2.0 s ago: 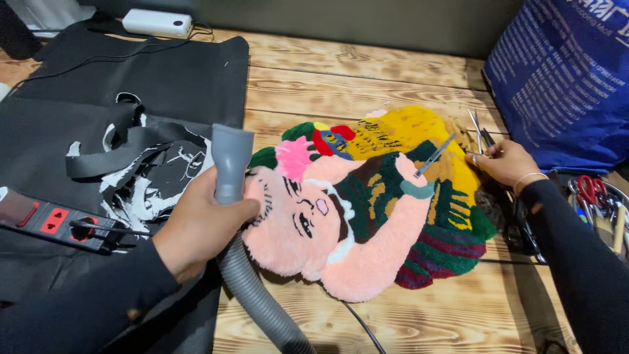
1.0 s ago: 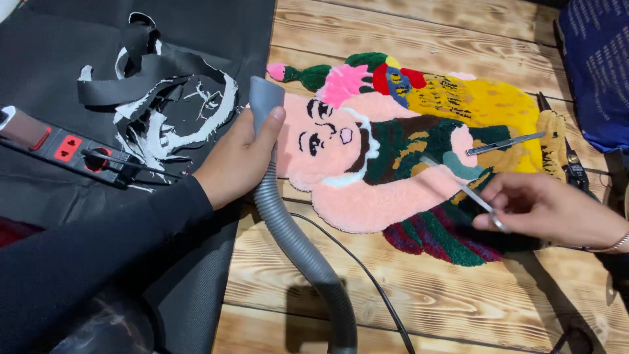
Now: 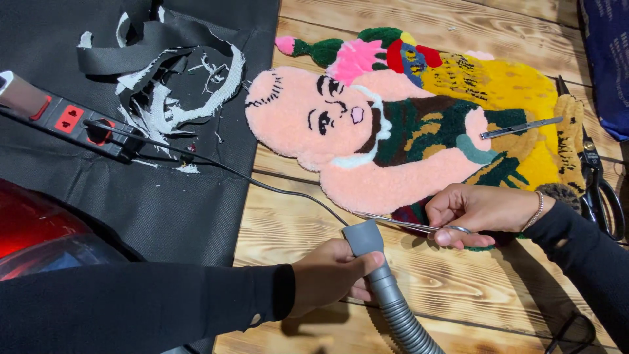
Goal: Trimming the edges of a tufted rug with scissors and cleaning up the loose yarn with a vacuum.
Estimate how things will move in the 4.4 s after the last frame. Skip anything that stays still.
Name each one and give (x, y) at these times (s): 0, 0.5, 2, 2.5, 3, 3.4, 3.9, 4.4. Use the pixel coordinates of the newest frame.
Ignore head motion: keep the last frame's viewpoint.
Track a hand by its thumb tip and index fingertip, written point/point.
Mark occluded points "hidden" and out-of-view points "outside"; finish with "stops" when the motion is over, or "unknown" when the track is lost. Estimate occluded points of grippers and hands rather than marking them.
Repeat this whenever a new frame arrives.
slim silver scissors: (418, 225) (408, 215) (403, 219) (395, 223) (393, 224) stops
left hand: (379, 257)/(383, 269) (376, 244)/(379, 261) (372, 240)/(377, 257) (370, 242)/(375, 256) (370, 244)/(375, 257) stops
right hand: (437, 238)/(452, 241) (429, 229)/(440, 229) (421, 239)/(437, 233) (414, 243)/(430, 241) (410, 248)/(431, 240) (410, 251)/(431, 241) (408, 255)/(435, 241) (408, 255)/(432, 246)

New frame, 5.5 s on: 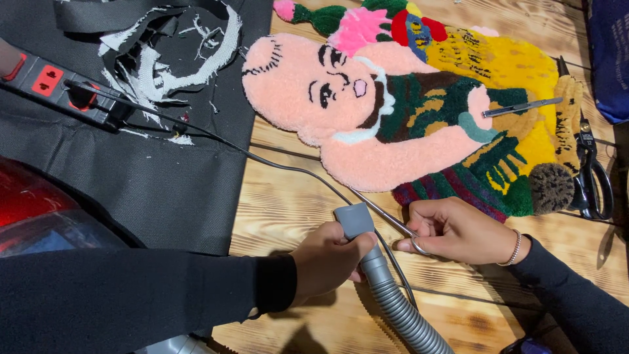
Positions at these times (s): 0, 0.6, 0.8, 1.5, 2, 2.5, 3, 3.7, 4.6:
gray vacuum hose with nozzle: (378, 273) (372, 273) (338, 272) (309, 268) (299, 265) stops
left hand: (374, 239)/(373, 251) (366, 234)/(361, 243) (343, 227)/(335, 231) (338, 234)/(337, 235) (332, 227)/(328, 233) stops
right hand: (404, 249)/(430, 241) (406, 252)/(434, 242) (406, 262)/(438, 246) (413, 259)/(441, 249) (409, 251)/(435, 244) (415, 238)/(433, 242) (411, 245)/(434, 243) (410, 241)/(432, 240) (407, 243)/(428, 241)

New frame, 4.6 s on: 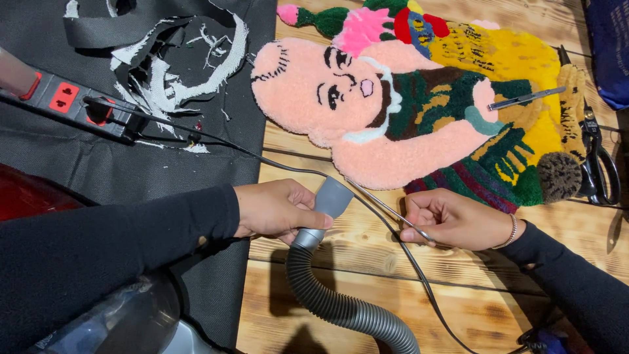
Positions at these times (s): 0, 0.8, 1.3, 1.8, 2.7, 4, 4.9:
right hand: (404, 236)/(426, 234) (397, 238)/(420, 235) (394, 239)/(422, 232) (406, 246)/(433, 236) (414, 243)/(438, 228) (410, 245)/(438, 234) (405, 244)/(433, 235)

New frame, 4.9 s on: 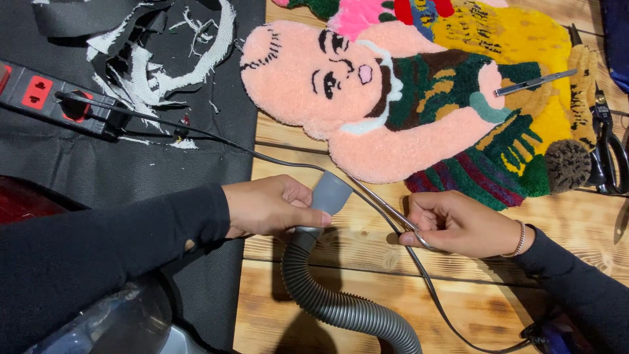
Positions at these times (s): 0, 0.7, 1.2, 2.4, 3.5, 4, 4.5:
slim silver scissors: (390, 209) (389, 212) (384, 211) (382, 210) (374, 210) stops
right hand: (405, 240)/(433, 231) (402, 244)/(434, 233) (398, 243)/(430, 234) (393, 244)/(427, 233) (380, 242)/(416, 233) (377, 238)/(414, 232) (375, 242)/(411, 237)

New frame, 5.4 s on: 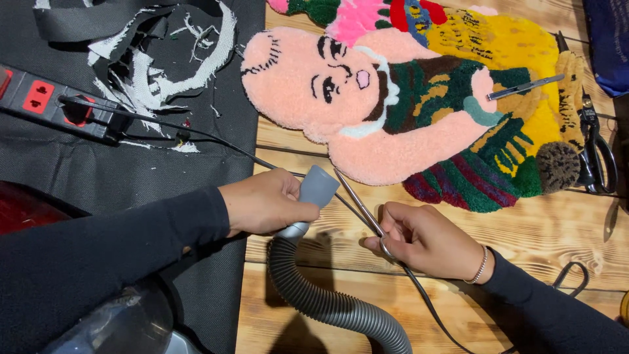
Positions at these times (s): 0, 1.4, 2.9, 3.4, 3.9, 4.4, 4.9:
gray vacuum hose with nozzle: (281, 256) (251, 242) (249, 243) (248, 243) (248, 243) (251, 244) (273, 235)
left hand: (313, 217)/(299, 228) (301, 203)/(280, 181) (301, 205)/(284, 186) (299, 204)/(281, 183) (299, 205)/(282, 185) (300, 210)/(284, 185) (309, 184)/(288, 130)
right hand: (368, 247)/(405, 241) (373, 245)/(399, 246) (374, 247)/(401, 246) (374, 248)/(403, 245) (371, 245)/(401, 243) (373, 243)/(402, 241) (362, 251)/(396, 250)

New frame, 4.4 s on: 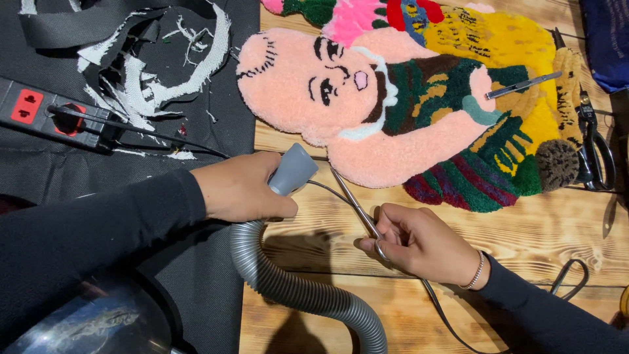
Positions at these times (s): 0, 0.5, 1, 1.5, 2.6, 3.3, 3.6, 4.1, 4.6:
gray vacuum hose with nozzle: (247, 248) (269, 238) (246, 249) stops
left hand: (296, 212)/(279, 187) (304, 186)/(281, 131) (290, 195)/(297, 160) stops
right hand: (370, 243)/(400, 241) (359, 252)/(394, 250) (364, 249)/(395, 246) (367, 247)/(397, 247) (367, 244)/(398, 245) (372, 243)/(398, 244) (369, 247)/(397, 247) (370, 242)/(397, 243) (362, 241)/(393, 244)

